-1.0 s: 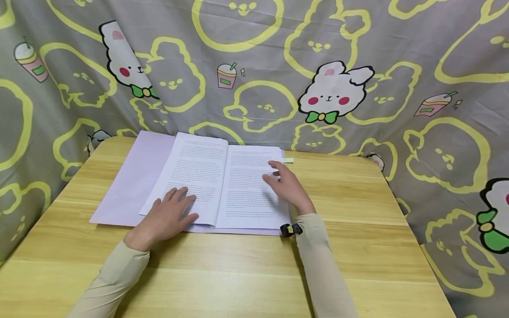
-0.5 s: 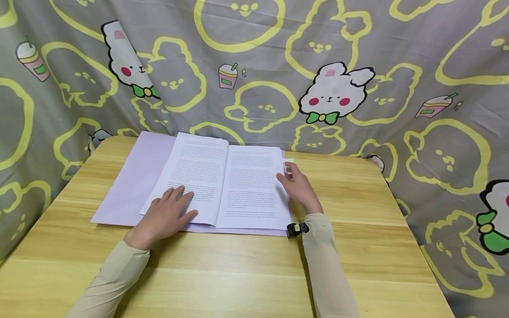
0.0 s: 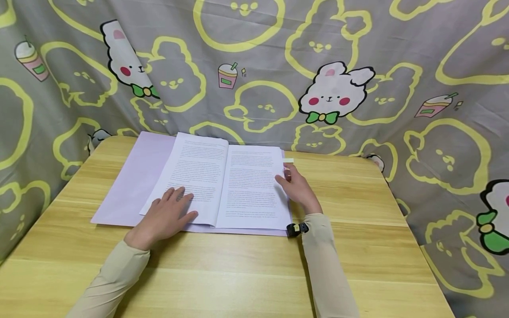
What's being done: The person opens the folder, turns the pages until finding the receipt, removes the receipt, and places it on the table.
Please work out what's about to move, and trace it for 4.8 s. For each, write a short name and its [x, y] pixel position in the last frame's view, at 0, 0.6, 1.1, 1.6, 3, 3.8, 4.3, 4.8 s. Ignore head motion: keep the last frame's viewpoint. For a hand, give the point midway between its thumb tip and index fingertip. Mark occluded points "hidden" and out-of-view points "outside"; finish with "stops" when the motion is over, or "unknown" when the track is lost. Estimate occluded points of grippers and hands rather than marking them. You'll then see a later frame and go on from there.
white sheet with small printed text: [252, 186] [252, 185] [252, 185] [253, 184] [250, 182] [246, 183] [239, 183] [231, 183]
right hand: [280, 169] [280, 168] [278, 167] [275, 167] [250, 175] [241, 179] [237, 183] [233, 186]

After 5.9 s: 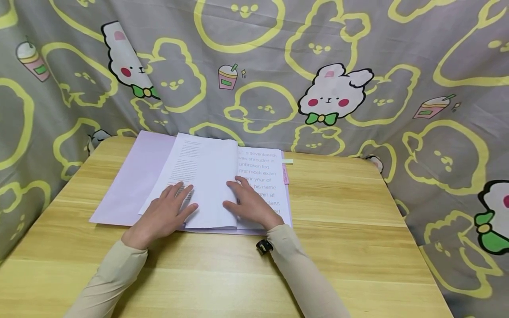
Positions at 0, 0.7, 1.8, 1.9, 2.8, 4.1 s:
white sheet with small printed text: [213, 183] [199, 181] [191, 180] stops
left hand: [193, 197] [193, 198] [194, 205] stops
right hand: [225, 193] [217, 199] [212, 209] [212, 209] [258, 179] [276, 175]

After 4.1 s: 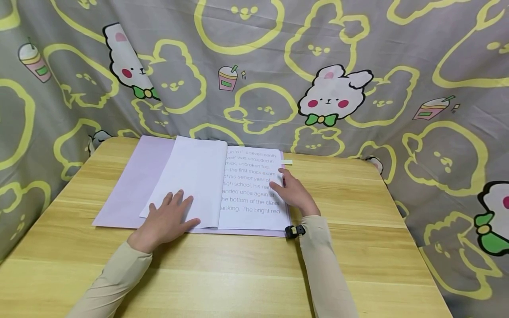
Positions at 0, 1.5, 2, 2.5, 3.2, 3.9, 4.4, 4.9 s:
white sheet with large English text: [253, 187] [252, 185] [253, 184] [254, 183] [248, 182] [239, 183] [224, 183] [218, 181]
right hand: [275, 176] [274, 171] [268, 172] [260, 174] [249, 176] [240, 184] [235, 190] [230, 195]

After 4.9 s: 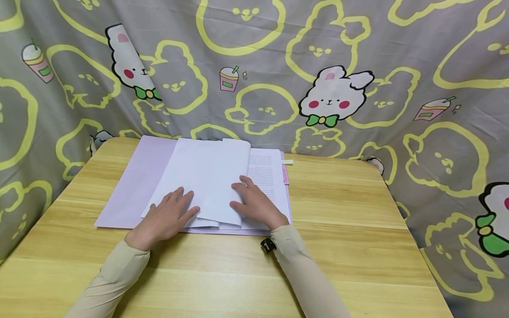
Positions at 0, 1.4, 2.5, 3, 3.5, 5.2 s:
white sheet with large English text: [219, 181] [207, 181] [197, 182] [196, 181] [192, 183] [192, 183]
right hand: [231, 196] [221, 197] [213, 207] [211, 210] [225, 199] [274, 179]

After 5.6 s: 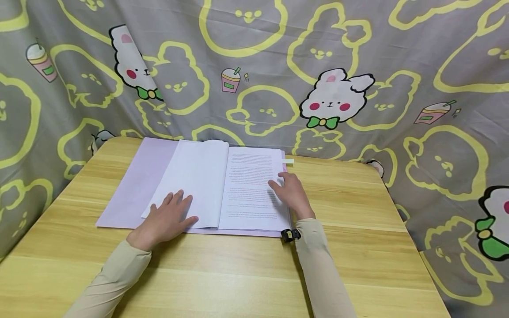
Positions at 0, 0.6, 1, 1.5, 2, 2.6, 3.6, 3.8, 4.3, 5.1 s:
white sheet with small printed text: [254, 187] [254, 187] [254, 187] [253, 186] [255, 185] [258, 185] [253, 186] [250, 185] [244, 185] [236, 185]
right hand: [275, 178] [277, 174] [282, 172] [273, 175] [266, 175] [261, 175] [253, 178] [250, 179] [246, 181] [238, 186]

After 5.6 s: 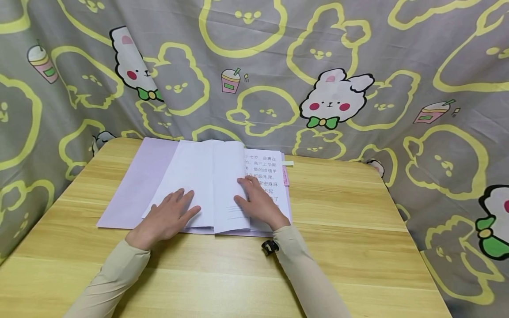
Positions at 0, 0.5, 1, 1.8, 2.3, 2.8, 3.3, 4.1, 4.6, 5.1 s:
white sheet with small printed text: [231, 186] [226, 186] [220, 186] [212, 187] [207, 186] [203, 184] [200, 183] [197, 182] stops
right hand: [236, 188] [234, 188] [231, 190] [225, 194] [222, 196] [219, 198] [217, 197] [213, 201] [211, 210] [213, 206]

